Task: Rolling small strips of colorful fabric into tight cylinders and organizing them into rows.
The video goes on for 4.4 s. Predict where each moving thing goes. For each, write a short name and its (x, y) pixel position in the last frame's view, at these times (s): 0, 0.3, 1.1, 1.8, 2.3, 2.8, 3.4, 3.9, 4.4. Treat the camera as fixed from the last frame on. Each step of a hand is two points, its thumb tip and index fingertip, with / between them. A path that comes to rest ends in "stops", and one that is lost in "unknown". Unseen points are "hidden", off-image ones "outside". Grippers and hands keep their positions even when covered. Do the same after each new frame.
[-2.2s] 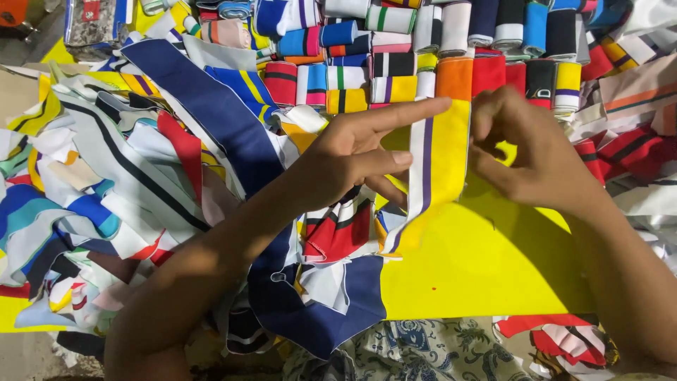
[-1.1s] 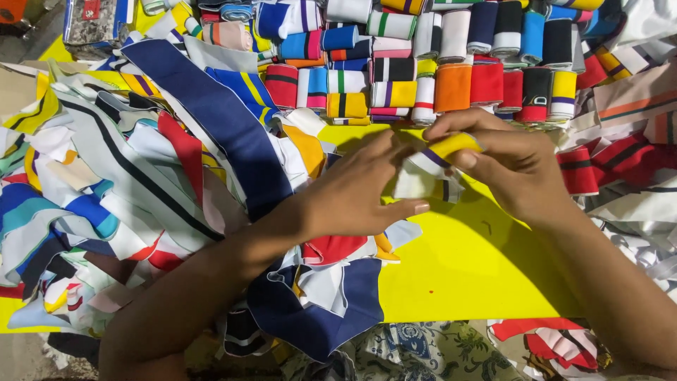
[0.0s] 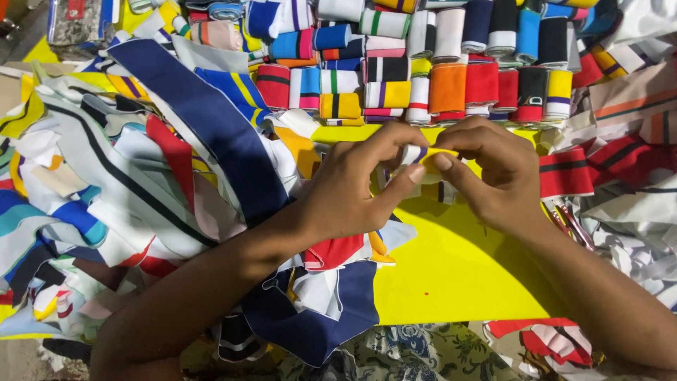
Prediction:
yellow fabric strip with purple and white stripes: (425, 158) (429, 167) (431, 166) (429, 158) (429, 161) (428, 162) (432, 150) stops
left hand: (417, 174)/(421, 145) (417, 166)/(414, 158) (418, 164)/(417, 165) (415, 153)/(412, 155) (418, 157)/(417, 155) (416, 159)/(417, 156) (419, 163)/(420, 146) (416, 160)/(418, 139) (416, 167)/(423, 148)
right hand: (438, 163)/(437, 156) (439, 165)/(438, 166) (442, 168)/(443, 163) (442, 155)/(441, 156) (440, 159)/(441, 157) (438, 158)/(438, 156) (437, 163)/(438, 152) (445, 153)/(441, 140) (438, 160)/(442, 147)

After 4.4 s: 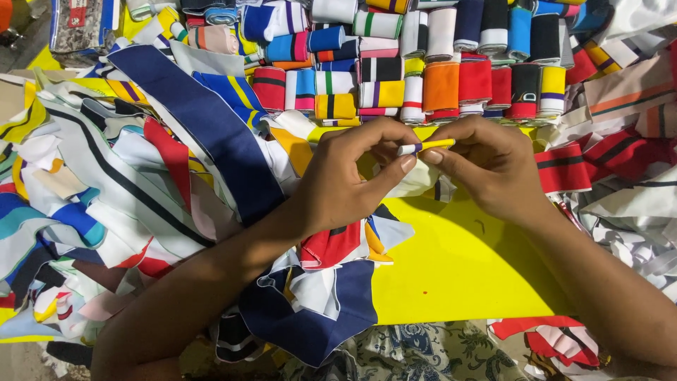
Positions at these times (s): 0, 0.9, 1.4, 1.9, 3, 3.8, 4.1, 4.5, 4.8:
left hand: (407, 167)/(413, 147) (392, 160)/(411, 148) (409, 168)/(411, 151) (408, 161)/(409, 141) (399, 166)/(410, 146) (407, 159)/(407, 143) (404, 153)/(405, 140) (401, 149)/(399, 139) (405, 156)/(404, 140)
right hand: (431, 159)/(434, 147) (453, 171)/(436, 151) (436, 164)/(430, 152) (425, 167)/(427, 151) (446, 170)/(431, 149) (428, 161)/(427, 151) (425, 161)/(425, 150) (419, 162)/(416, 143) (423, 157)/(421, 145)

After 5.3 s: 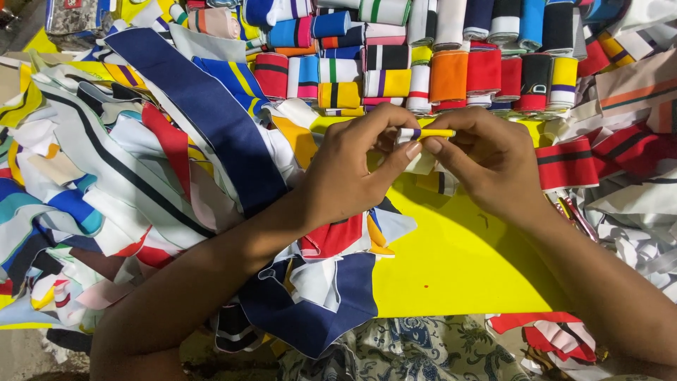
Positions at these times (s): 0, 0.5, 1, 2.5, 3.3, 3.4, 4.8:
left hand: (414, 151)/(414, 128) (411, 146)/(415, 127) (408, 147)/(417, 128) (399, 140)/(414, 138) (415, 155)/(413, 117) (419, 154)/(416, 129) (413, 147)/(416, 124)
right hand: (432, 149)/(431, 130) (431, 153)/(433, 131) (435, 154)/(437, 133) (462, 162)/(438, 137) (435, 148)/(433, 133) (438, 146)/(436, 129) (435, 152)/(439, 130)

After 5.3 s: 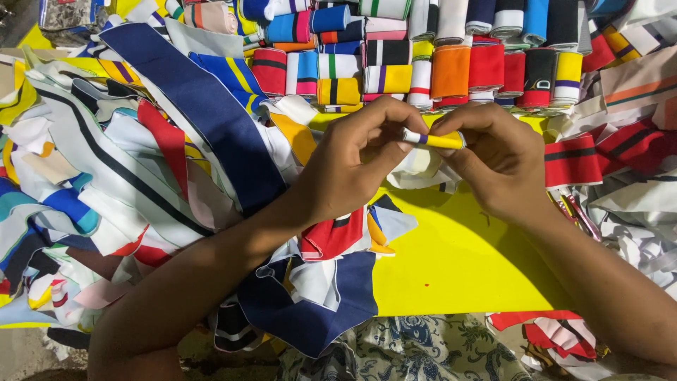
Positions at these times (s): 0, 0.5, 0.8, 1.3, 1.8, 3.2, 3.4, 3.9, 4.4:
yellow fabric strip with purple and white stripes: (433, 141) (426, 146) (430, 139) (436, 135) (452, 123) (432, 138) (430, 143) (428, 140) (428, 135)
left hand: (406, 154)/(419, 131) (390, 134)/(420, 135) (414, 155)/(419, 134) (427, 168)/(424, 128) (399, 179)/(426, 148) (413, 148)/(416, 132) (400, 156)/(416, 134) (414, 155)/(413, 136) (418, 153)/(420, 114)
right hand: (448, 154)/(445, 131) (465, 159)/(443, 134) (439, 154)/(438, 126) (442, 146)/(448, 126) (467, 132)/(479, 113) (444, 151)/(447, 127) (457, 157)/(450, 131) (444, 153)/(446, 135) (440, 143)/(443, 124)

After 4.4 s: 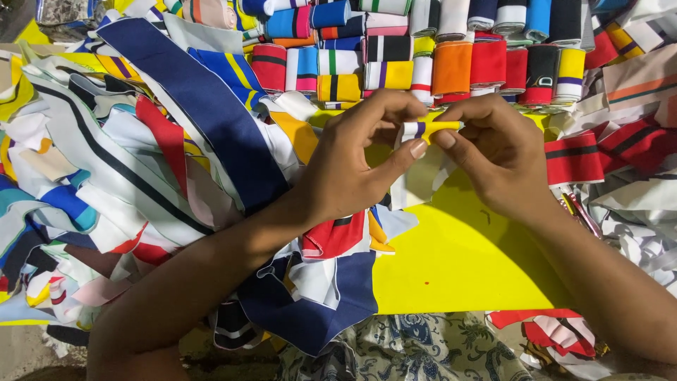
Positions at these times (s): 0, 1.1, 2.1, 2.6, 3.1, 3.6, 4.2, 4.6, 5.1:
left hand: (420, 150)/(422, 111) (415, 145)/(415, 126) (407, 150)/(418, 129) (413, 143)/(419, 135) (417, 149)/(417, 132) (420, 142)/(420, 126) (422, 145)/(422, 131) (417, 137)/(417, 120) (420, 145)/(420, 123)
right hand: (442, 141)/(445, 121) (435, 144)/(440, 122) (437, 148)/(442, 124) (463, 155)/(442, 131) (436, 143)/(438, 126) (435, 143)/(438, 127) (436, 145)/(442, 128) (430, 149)/(436, 128) (439, 144)/(447, 120)

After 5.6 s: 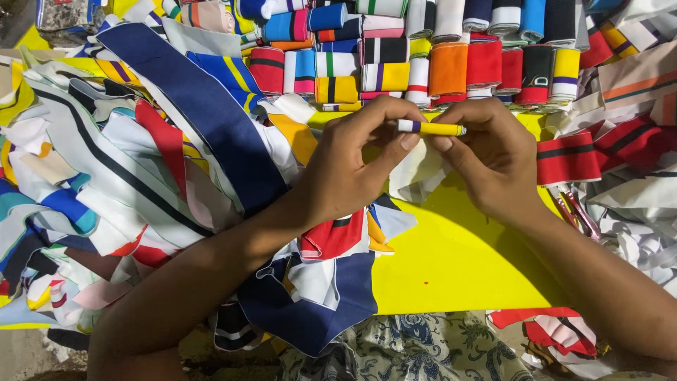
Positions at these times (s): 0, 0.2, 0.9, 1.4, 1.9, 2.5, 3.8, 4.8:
yellow fabric strip with purple and white stripes: (431, 130) (429, 134) (425, 138) (425, 129) (413, 137) (410, 124) (424, 130) (432, 137)
left hand: (413, 144)/(419, 124) (406, 148)/(417, 124) (415, 152)/(417, 130) (420, 148)/(415, 126) (396, 133)/(414, 121) (401, 122)/(406, 105) (411, 146)/(414, 124) (418, 149)/(423, 118)
right hand: (439, 144)/(445, 122) (444, 148)/(447, 123) (446, 141)/(440, 126) (437, 143)/(439, 121) (443, 154)/(438, 131) (427, 157)/(426, 126) (435, 145)/(450, 124) (451, 147)/(465, 101)

